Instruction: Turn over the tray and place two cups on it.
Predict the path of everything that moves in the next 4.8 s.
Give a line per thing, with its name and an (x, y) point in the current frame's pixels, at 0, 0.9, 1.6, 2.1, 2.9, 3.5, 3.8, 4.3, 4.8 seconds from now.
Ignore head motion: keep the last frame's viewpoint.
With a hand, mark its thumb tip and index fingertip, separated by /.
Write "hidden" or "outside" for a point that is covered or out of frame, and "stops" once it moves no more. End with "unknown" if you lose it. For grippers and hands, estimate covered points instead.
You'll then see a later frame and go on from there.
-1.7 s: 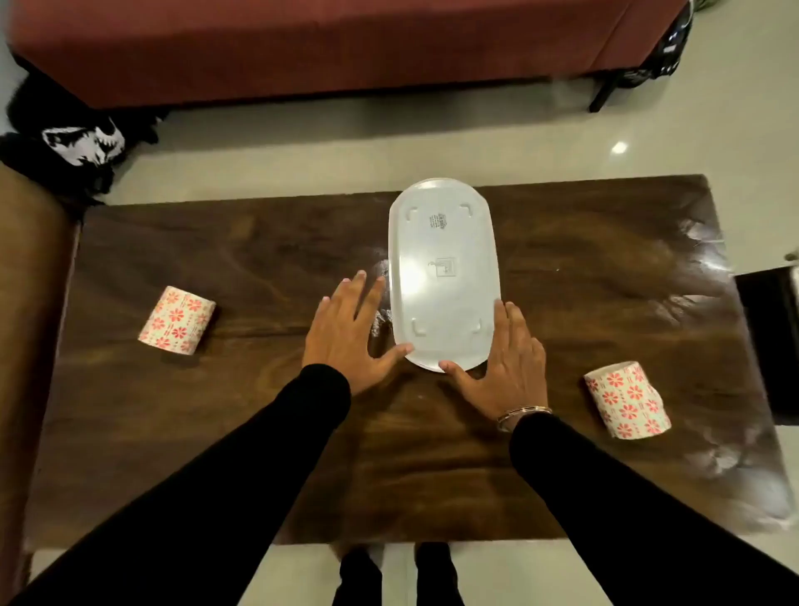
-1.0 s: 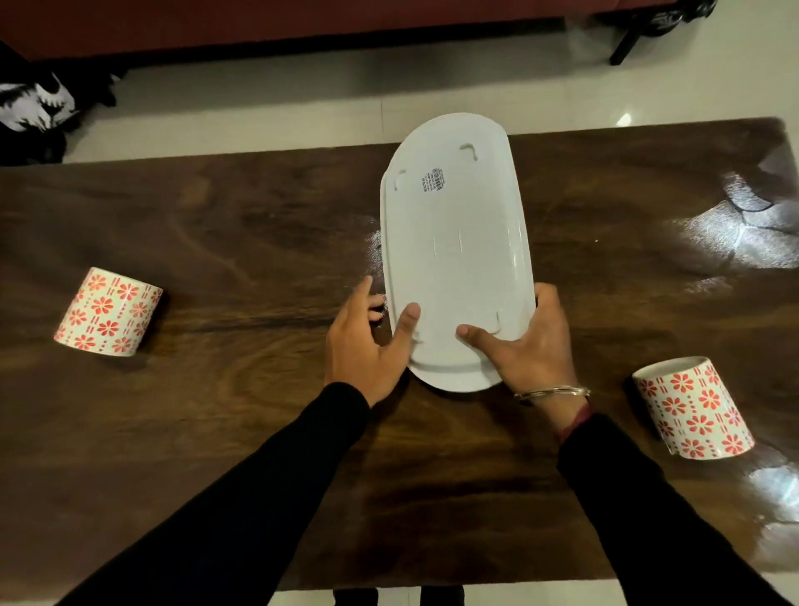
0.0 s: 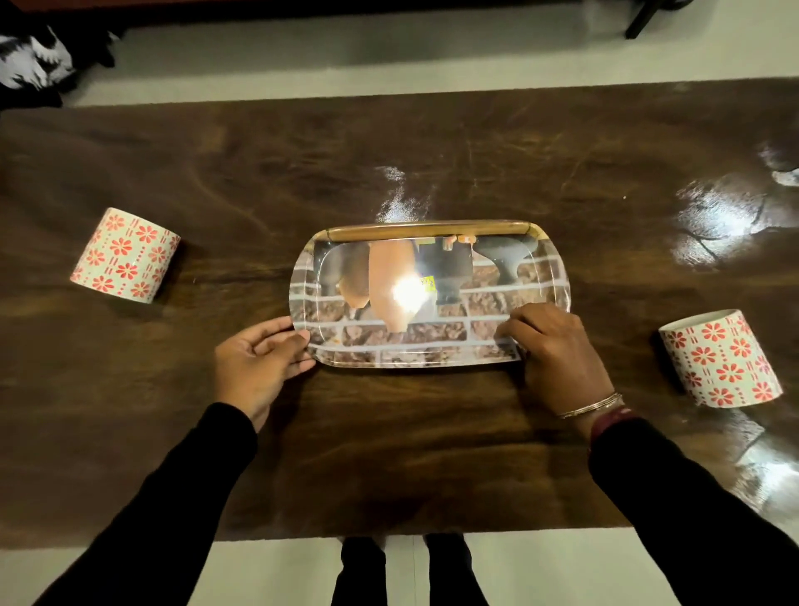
red floral mug with chipped rim: (720, 359) (720, 359) (720, 359) (630, 303) (530, 284) stops
red floral mug: (125, 255) (125, 255) (125, 255) (125, 255) (125, 255) (151, 243) (200, 225) (342, 278) outside
left hand: (306, 338)/(297, 322) (306, 338)/(304, 337) (311, 383)/(315, 394) (325, 373)/(329, 390) (324, 377)/(326, 389) (56, 216)/(132, 242) (187, 213)/(139, 222) (383, 291)/(310, 253) (326, 322)/(285, 302)
right hand: (522, 347)/(505, 335) (525, 361)/(499, 344) (708, 386)/(647, 402) (631, 292)/(683, 297) (447, 311)/(550, 269) (308, 377)/(338, 335) (372, 348)/(405, 311) (439, 354)/(455, 338) (557, 331)/(593, 322)

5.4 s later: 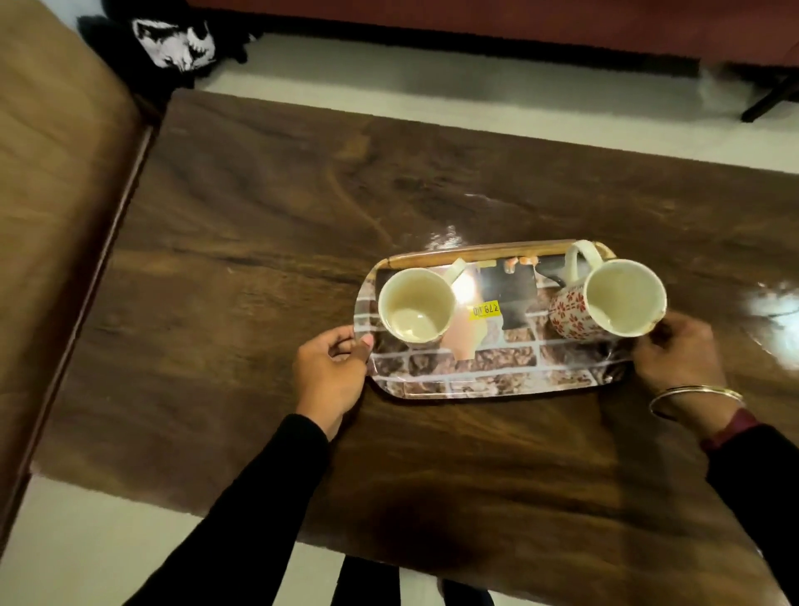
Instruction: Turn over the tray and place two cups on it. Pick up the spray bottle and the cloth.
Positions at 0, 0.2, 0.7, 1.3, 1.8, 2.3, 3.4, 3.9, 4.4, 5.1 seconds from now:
printed serving tray with white underside: (494, 320) (401, 292) (210, 233) (148, 185) (140, 180) (124, 178) (164, 163) hidden hidden hidden
left hand: (368, 339)/(364, 331) (294, 348)/(290, 344) (200, 345)/(189, 352) (184, 291)/(173, 305) (178, 292)/(176, 303) (170, 290)/(169, 302) (497, 289)/(453, 172) outside outside outside
right hand: (634, 337)/(624, 327) (540, 269)/(529, 259) (306, 149)/(299, 134) (236, 89)/(241, 92) (243, 91)/(241, 93) (248, 94)/(231, 91) (536, 278)/(634, 206) outside outside outside

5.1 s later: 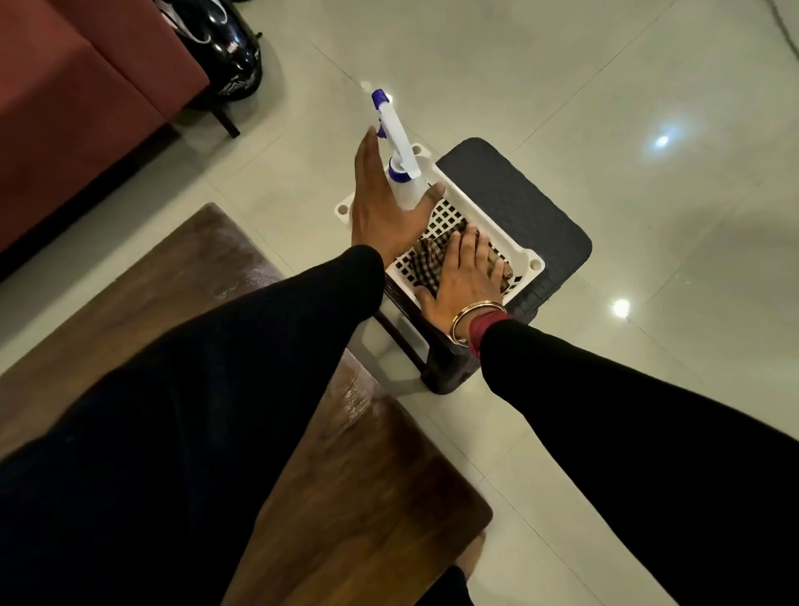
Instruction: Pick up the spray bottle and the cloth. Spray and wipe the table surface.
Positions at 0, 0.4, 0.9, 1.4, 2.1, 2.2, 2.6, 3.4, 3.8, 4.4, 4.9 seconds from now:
white spray bottle with blue nozzle: (403, 177) (407, 176) (400, 178) (249, 385) (208, 481) (203, 491) (214, 528) (266, 605) outside outside outside
brown checked cloth: (457, 262) (459, 262) (468, 259) (368, 238) (183, 253) (183, 317) (179, 236) (339, 386) (328, 465) (407, 488) (416, 525)
left hand: (447, 185)/(373, 137) (428, 170)/(380, 126) (414, 184)/(379, 136) (241, 355)/(223, 327) (187, 458)/(164, 438) (181, 467)/(159, 441) (193, 499)/(170, 475) (245, 582)/(241, 523) outside/(246, 605) outside outside
right hand: (417, 287)/(459, 233) (417, 280)/(459, 235) (440, 264)/(462, 232) (340, 236)/(343, 212) (156, 296)/(154, 254) (163, 364)/(139, 326) (152, 279)/(141, 245) (327, 438)/(289, 394) (313, 529)/(278, 480) (399, 556)/(359, 500) (409, 598)/(372, 539)

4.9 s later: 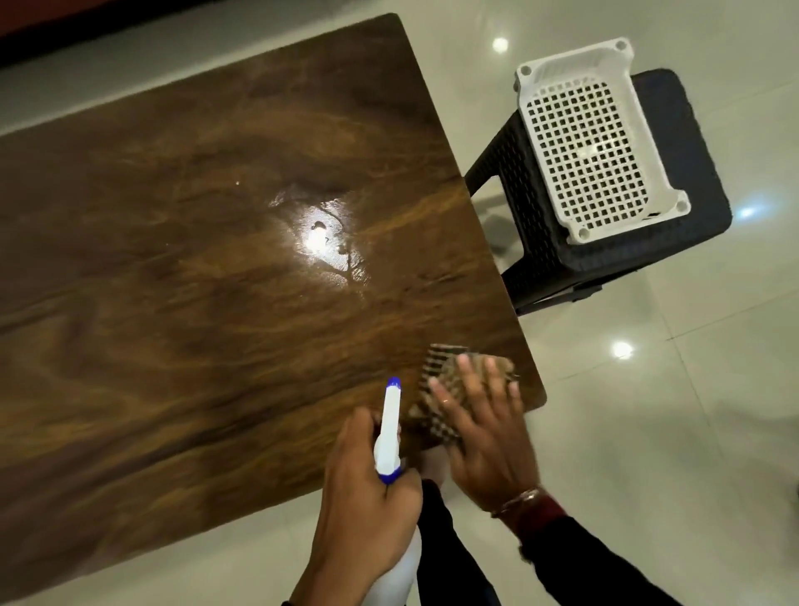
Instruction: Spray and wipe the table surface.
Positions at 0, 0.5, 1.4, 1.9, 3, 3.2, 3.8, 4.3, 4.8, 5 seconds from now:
white spray bottle with blue nozzle: (391, 500) (294, 511) (205, 393) (204, 278) (123, 304) (103, 323) (127, 437) (137, 531) (174, 593) outside
brown checked cloth: (462, 390) (340, 403) (366, 205) (339, 215) (171, 211) (246, 139) (256, 231) (222, 389) (225, 404) (276, 430)
left hand: (411, 476)/(403, 445) (327, 480)/(310, 444) (227, 360)/(214, 337) (216, 248)/(205, 229) (146, 273)/(119, 247) (128, 292)/(101, 264) (161, 407)/(127, 376) (149, 505)/(148, 466) (204, 541)/(182, 522) (196, 566)/(177, 551)
right hand: (444, 436)/(434, 376) (311, 460)/(303, 409) (337, 245)/(343, 191) (324, 265)/(320, 206) (184, 255)/(133, 213) (252, 188)/(222, 140) (279, 273)/(223, 233) (226, 447)/(190, 408) (218, 459)/(188, 407) (274, 482)/(246, 430)

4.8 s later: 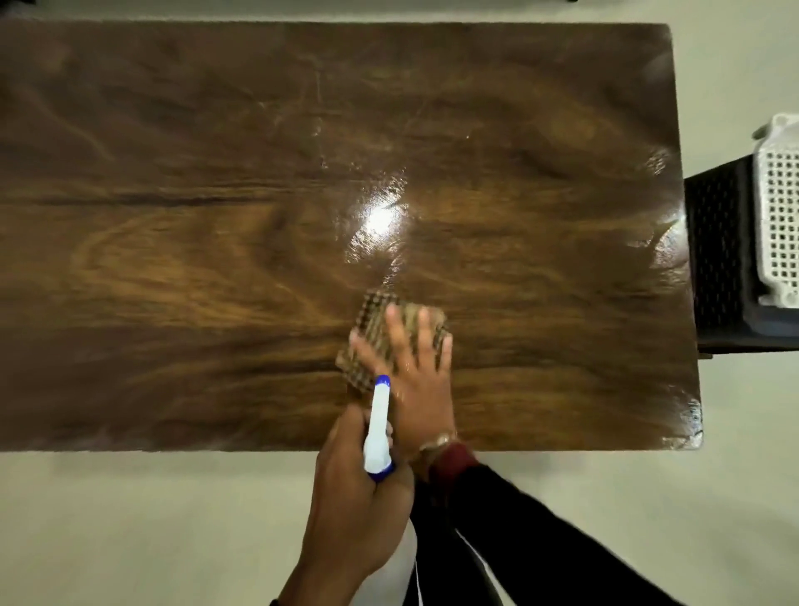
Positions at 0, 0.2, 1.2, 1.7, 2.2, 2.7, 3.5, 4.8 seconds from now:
white spray bottle with blue nozzle: (381, 497) (370, 515) (245, 407) (248, 306) (250, 188) (207, 163) (66, 222) (65, 457)
brown checked cloth: (391, 340) (430, 381) (318, 206) (401, 152) (364, 187) (224, 141) (194, 173) (201, 372)
left hand: (401, 459)/(401, 434) (393, 480)/(378, 460) (263, 375)/(251, 351) (270, 276)/(254, 248) (271, 161)/(256, 134) (231, 138)/(223, 84) (100, 192)/(70, 154) (115, 407)/(79, 391)
right hand: (366, 388)/(362, 330) (414, 429)/(403, 371) (295, 262)/(285, 203) (374, 201)/(375, 142) (349, 243)/(323, 180) (230, 171)/(209, 132) (209, 219)/(164, 181) (207, 433)/(160, 384)

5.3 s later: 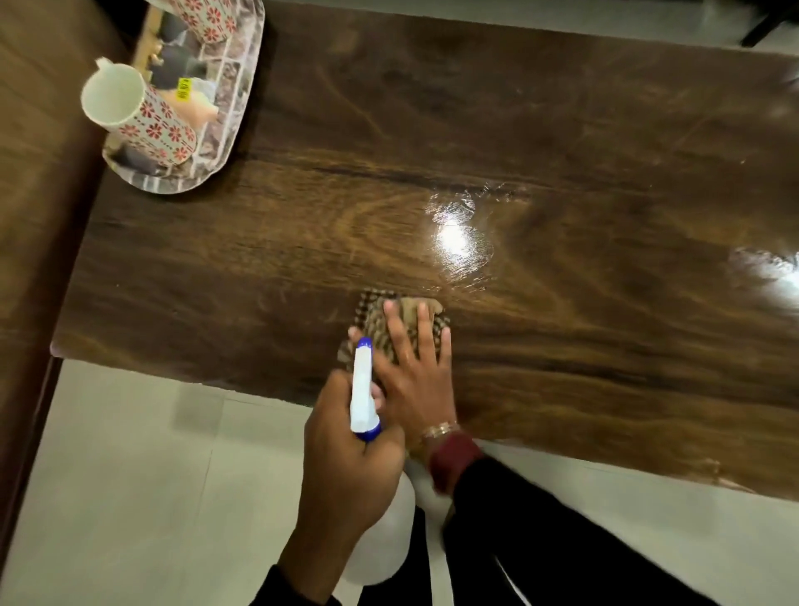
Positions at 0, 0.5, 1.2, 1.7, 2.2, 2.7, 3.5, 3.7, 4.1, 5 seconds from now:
white spray bottle with blue nozzle: (370, 465) (273, 445) (250, 368) (278, 231) (289, 137) (281, 110) (228, 173) (214, 227) (167, 298) (67, 346)
brown checked cloth: (395, 330) (356, 284) (302, 231) (412, 133) (397, 152) (309, 91) (282, 100) (258, 186) (250, 191) (95, 249)
left hand: (402, 423)/(393, 392) (303, 410)/(285, 384) (276, 332)/(275, 284) (302, 203)/(295, 182) (307, 111)/(301, 97) (298, 84)/(292, 65) (248, 151)/(235, 131) (240, 207)/(218, 178) (204, 277)/(169, 240) (93, 309)/(53, 288)
right hand: (372, 379)/(361, 325) (314, 323)/(326, 272) (265, 261)/(279, 216) (377, 156)/(395, 120) (374, 183)/(384, 141) (304, 124)/(299, 99) (280, 134)/(269, 106) (265, 236)/(250, 208) (246, 226)/(236, 189) (86, 291)/(74, 259)

